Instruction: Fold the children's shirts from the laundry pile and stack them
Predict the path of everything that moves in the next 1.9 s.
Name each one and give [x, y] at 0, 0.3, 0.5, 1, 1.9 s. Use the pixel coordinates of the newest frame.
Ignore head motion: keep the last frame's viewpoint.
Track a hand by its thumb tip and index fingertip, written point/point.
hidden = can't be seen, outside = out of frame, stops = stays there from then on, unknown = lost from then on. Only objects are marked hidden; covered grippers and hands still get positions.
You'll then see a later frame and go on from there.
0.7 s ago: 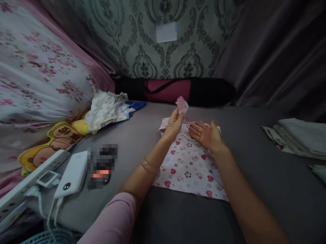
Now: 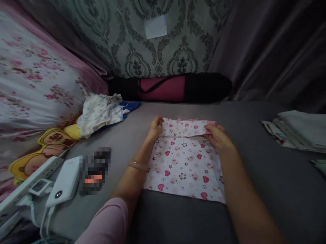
left hand: [160, 124]/[164, 117] [167, 128]/[168, 122] [167, 128]/[168, 122] [167, 126]/[167, 121] [171, 131]/[165, 123]
right hand: [204, 126]/[206, 123] [207, 124]/[207, 122] [210, 128]/[209, 126] [212, 129]/[212, 122] [188, 132]/[194, 125]

